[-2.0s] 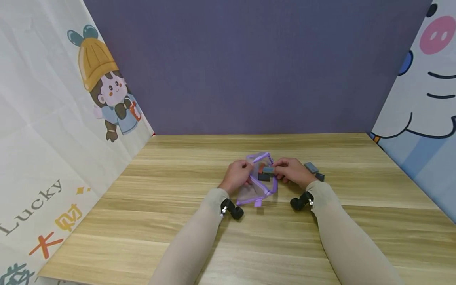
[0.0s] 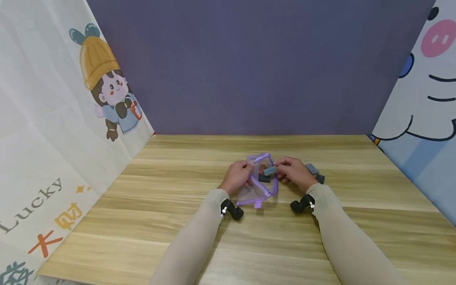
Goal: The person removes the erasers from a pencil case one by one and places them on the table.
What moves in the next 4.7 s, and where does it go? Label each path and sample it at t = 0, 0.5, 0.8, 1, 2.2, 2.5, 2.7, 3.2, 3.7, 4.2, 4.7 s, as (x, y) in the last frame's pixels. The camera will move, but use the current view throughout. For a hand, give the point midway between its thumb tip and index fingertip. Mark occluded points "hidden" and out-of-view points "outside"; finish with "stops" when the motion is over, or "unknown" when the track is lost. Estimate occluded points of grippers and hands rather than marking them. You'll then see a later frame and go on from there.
gray-blue eraser: (270, 170) (269, 168) (270, 167) (271, 167) (283, 163) (284, 162) (286, 161) (292, 160) (293, 160) (297, 161) (299, 162)
right hand: (278, 167) (278, 166) (278, 164) (279, 163) (291, 160) (293, 160) (295, 159) (301, 157) (302, 156) (306, 156) (308, 158)

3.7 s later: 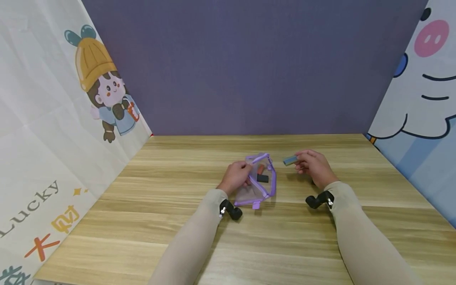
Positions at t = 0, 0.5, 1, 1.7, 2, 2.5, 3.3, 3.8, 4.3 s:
gray-blue eraser: (290, 160) (294, 161) (296, 162) (300, 165) (300, 166) (303, 171) (303, 173) stops
right hand: (299, 156) (303, 155) (306, 157) (310, 160) (310, 162) (310, 164) stops

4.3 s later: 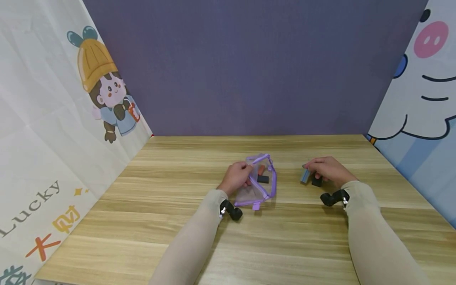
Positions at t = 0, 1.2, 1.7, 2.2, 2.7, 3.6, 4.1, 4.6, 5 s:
right hand: (310, 167) (313, 164) (315, 163) (310, 159) (297, 160) (276, 172) (272, 175) (271, 176) (271, 179)

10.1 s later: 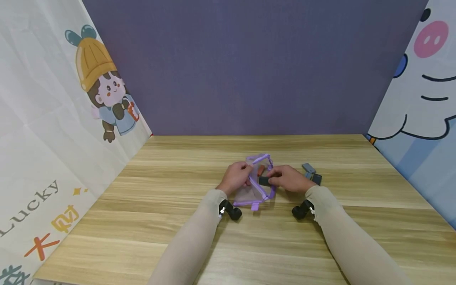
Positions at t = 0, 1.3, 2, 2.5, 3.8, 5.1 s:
black eraser: (264, 181) (267, 179) (269, 175) (269, 174) (271, 169) (282, 162)
right hand: (270, 180) (273, 174) (275, 170) (275, 170) (278, 168) (288, 158)

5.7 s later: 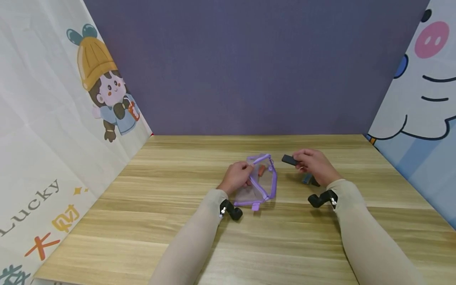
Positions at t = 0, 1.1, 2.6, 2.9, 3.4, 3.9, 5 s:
black eraser: (289, 160) (297, 163) (300, 169) (300, 169) (294, 175) stops
right hand: (296, 156) (304, 159) (306, 165) (306, 165) (308, 166) (308, 165) (291, 163)

